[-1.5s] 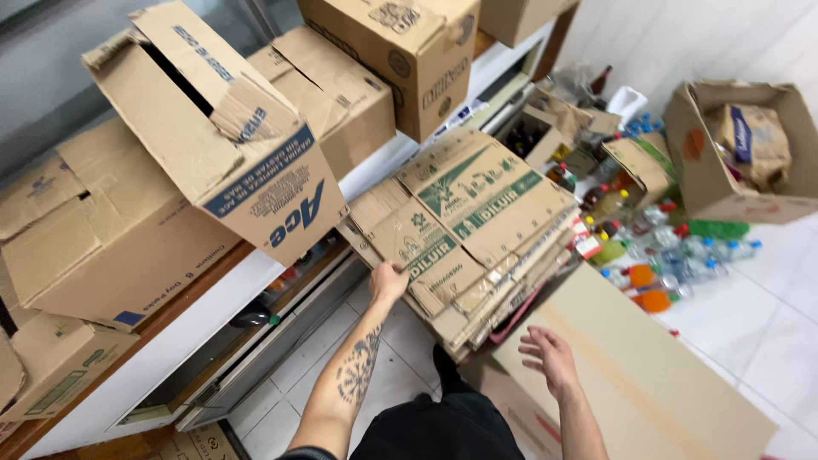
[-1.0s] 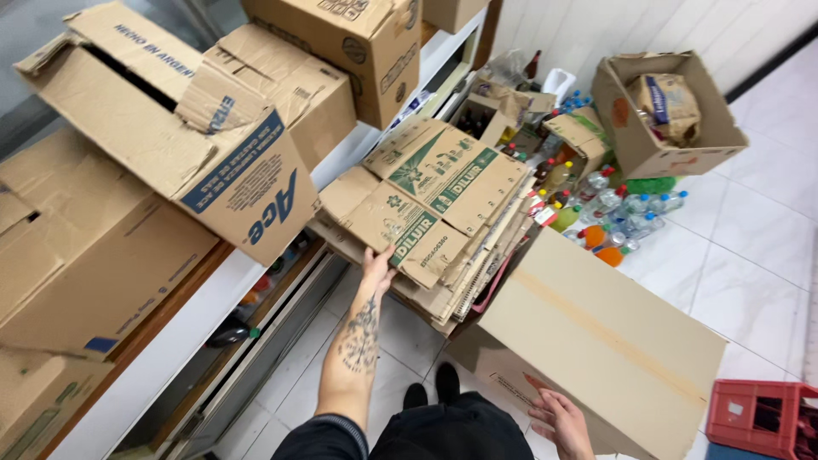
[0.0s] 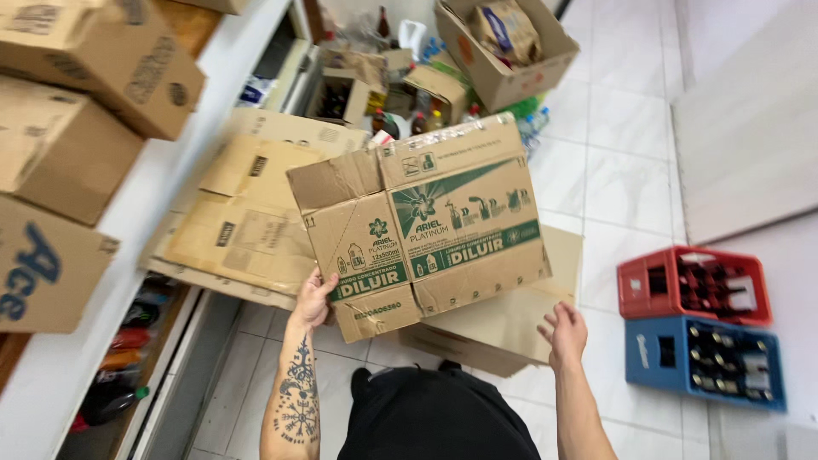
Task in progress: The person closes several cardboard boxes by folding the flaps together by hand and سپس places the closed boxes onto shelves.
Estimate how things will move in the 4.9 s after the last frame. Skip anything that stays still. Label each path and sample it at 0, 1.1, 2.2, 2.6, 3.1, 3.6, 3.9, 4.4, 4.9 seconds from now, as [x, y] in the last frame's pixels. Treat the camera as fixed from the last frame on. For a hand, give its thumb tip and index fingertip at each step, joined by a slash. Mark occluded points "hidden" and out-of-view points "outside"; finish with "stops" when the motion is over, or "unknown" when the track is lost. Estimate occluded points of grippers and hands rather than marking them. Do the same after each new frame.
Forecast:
green-printed Ariel cardboard box: [419, 227] [485, 247] [495, 235] [496, 234] [492, 233] [490, 236] [484, 243] [485, 242] [503, 240]
left hand: [341, 272]/[337, 258] [392, 225]/[388, 189] [427, 175]/[447, 180] [421, 171]/[445, 171] [415, 171]/[444, 172] [416, 181]/[449, 164] [405, 183]/[421, 169] [402, 177]/[403, 158] [454, 212]/[466, 202]
right hand: [556, 305]/[561, 303] [546, 307]/[564, 288] [537, 295]/[556, 277] [546, 300]/[559, 295] [542, 300]/[549, 304] [550, 264]/[555, 274] [576, 272]/[568, 292] [559, 266]/[568, 240] [531, 245]/[595, 213]

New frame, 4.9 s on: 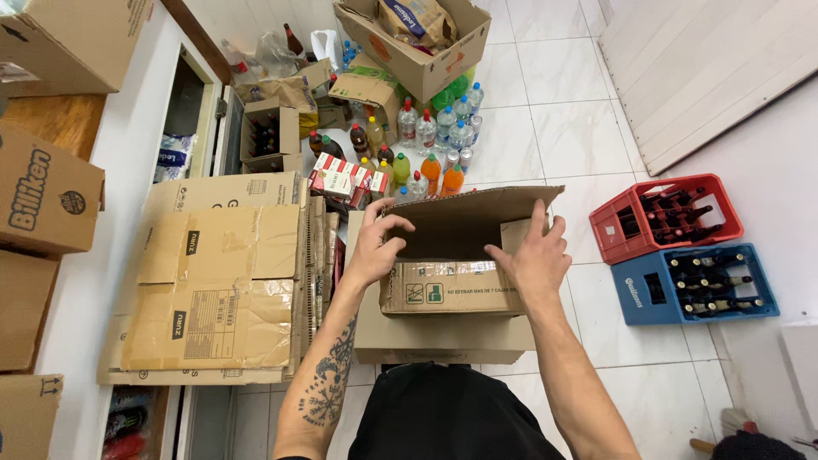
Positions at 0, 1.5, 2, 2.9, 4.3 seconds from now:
green-printed Ariel cardboard box: [460, 256] [480, 248] [465, 249] [456, 263] [442, 258]
left hand: [403, 242]/[412, 228] [415, 233]/[407, 199] [399, 225]/[394, 195] [382, 242]/[387, 245] [389, 247]/[386, 213]
right hand: [491, 251]/[542, 203] [527, 210]/[538, 210] [490, 234]/[522, 220] [539, 225]/[529, 208] [498, 296]/[519, 287]

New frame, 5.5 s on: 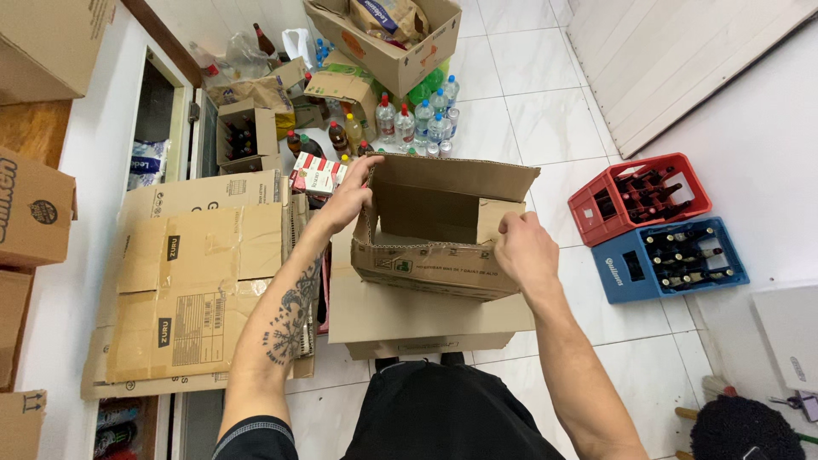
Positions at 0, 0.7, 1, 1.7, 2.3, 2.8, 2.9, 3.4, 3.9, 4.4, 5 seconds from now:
green-printed Ariel cardboard box: [441, 230] [433, 234] [438, 234] [453, 234] [455, 231] [451, 223] [452, 223] [453, 224] [462, 235] stops
left hand: [367, 204]/[384, 157] [333, 205]/[337, 167] [346, 203]/[333, 167] [399, 220]/[403, 189] [393, 209]/[400, 173] [421, 205]/[418, 185] [428, 215]/[429, 199] [416, 195]/[417, 164] [428, 193]/[425, 178] [424, 198]/[423, 196] [433, 211]/[429, 207]
right hand: [510, 237]/[503, 233] [478, 230]/[515, 203] [477, 230]/[518, 200] [481, 224]/[518, 195] [492, 214]/[518, 181] [478, 222]/[515, 157] [480, 223]/[515, 156] [484, 212]/[512, 164] [509, 199]/[519, 194] [533, 194]/[533, 188] [528, 191]/[523, 176]

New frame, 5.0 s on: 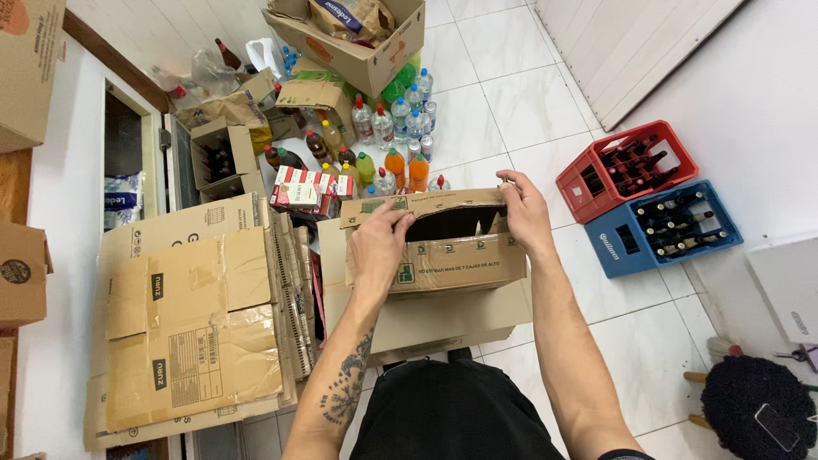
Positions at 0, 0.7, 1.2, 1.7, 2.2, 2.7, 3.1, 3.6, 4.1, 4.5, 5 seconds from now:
green-printed Ariel cardboard box: [441, 243] [433, 241] [433, 242] [431, 244] [415, 251] [417, 267] [414, 263] [411, 267] [411, 268] [416, 270] [422, 266]
left hand: [411, 219]/[407, 215] [416, 232]/[412, 227] [391, 235]/[400, 225] [342, 225]/[350, 233] [326, 256]/[321, 254] [329, 293]/[338, 289] [362, 273]/[347, 239] [339, 272]/[352, 230] [328, 272]/[356, 234] [369, 267]/[370, 236] [396, 257]/[368, 227]
right hand: [504, 189]/[497, 174] [464, 209]/[472, 191] [469, 203]/[489, 180] [515, 216]/[488, 234] [483, 252]/[498, 216] [478, 306]/[498, 255] [476, 292]/[483, 272] [467, 316]/[477, 312] [462, 270]/[469, 272] [440, 264]/[461, 244] [458, 258]/[467, 227]

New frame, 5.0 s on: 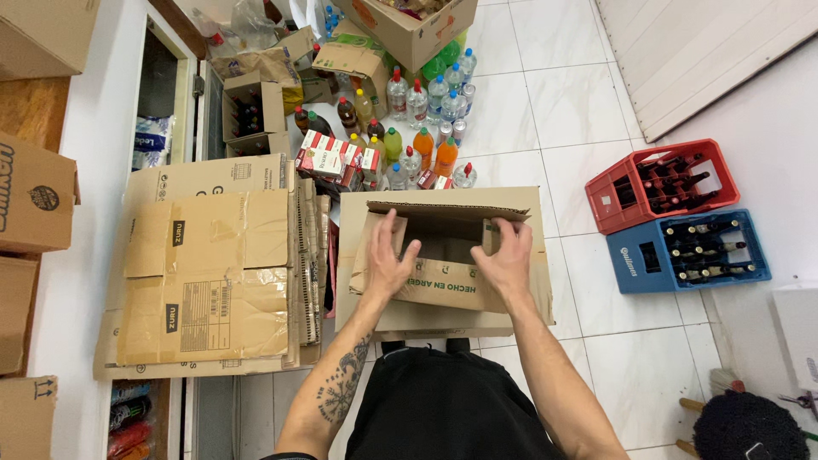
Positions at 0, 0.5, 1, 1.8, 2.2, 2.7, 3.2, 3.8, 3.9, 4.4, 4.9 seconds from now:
green-printed Ariel cardboard box: [441, 256] [445, 260] [444, 261] [440, 259] [439, 260] [439, 260] [443, 265] [435, 277] [431, 278] [352, 357] outside
left hand: [417, 243]/[393, 209] [421, 226]/[407, 219] [410, 231]/[407, 234] [409, 241]/[409, 236] [425, 242]/[416, 222] [400, 234]/[389, 220] [368, 254]/[353, 257] [368, 289]/[347, 289] [364, 302]/[343, 299] [293, 445]/[252, 419] outside
right hand: [479, 253]/[493, 223] [500, 251]/[512, 228] [514, 257]/[522, 232] [497, 254]/[504, 219] [467, 254]/[480, 222] [466, 256]/[489, 215] [480, 255]/[515, 231] [487, 242]/[494, 222] [488, 240]/[486, 220] [429, 301]/[391, 240] [323, 401]/[269, 350]

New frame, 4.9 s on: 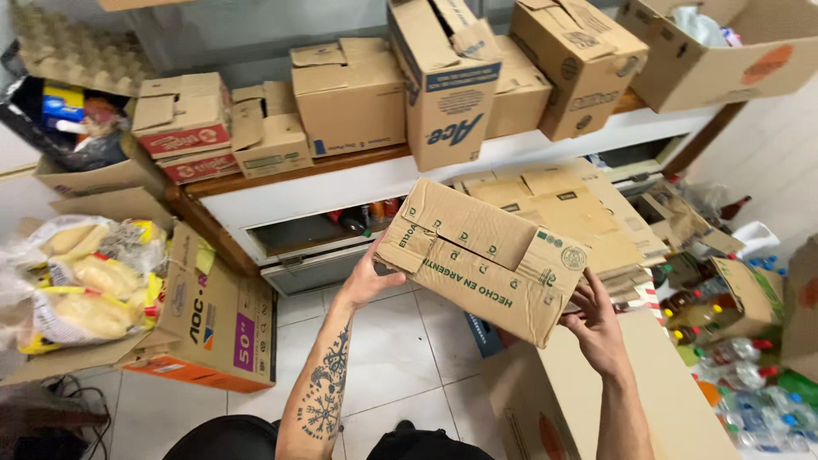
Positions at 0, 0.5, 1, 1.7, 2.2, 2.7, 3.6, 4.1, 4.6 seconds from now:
green-printed Ariel cardboard box: [483, 261] [383, 229] [299, 157] [271, 84] [277, 88] [287, 82] [259, 89] [259, 89] hidden
flattened taped box with black logos: [550, 211] [550, 211] [550, 211] [550, 211] [550, 211] [550, 211] [550, 211] [550, 211] [542, 226]
left hand: [413, 281]/[391, 230] [288, 238]/[269, 197] [184, 115]/[177, 87] [179, 38]/[193, 41] [197, 58]/[208, 53] [210, 55]/[220, 55] [339, 190]/[345, 188] [477, 298]/[478, 297] [495, 252]/[496, 249]
right hand: [560, 315]/[586, 265] [440, 280]/[463, 222] [336, 225]/[342, 135] [282, 95]/[295, 33] [276, 99]/[291, 42] [282, 88]/[297, 45] [411, 230]/[404, 223] [539, 365]/[530, 357] [520, 439]/[515, 438]

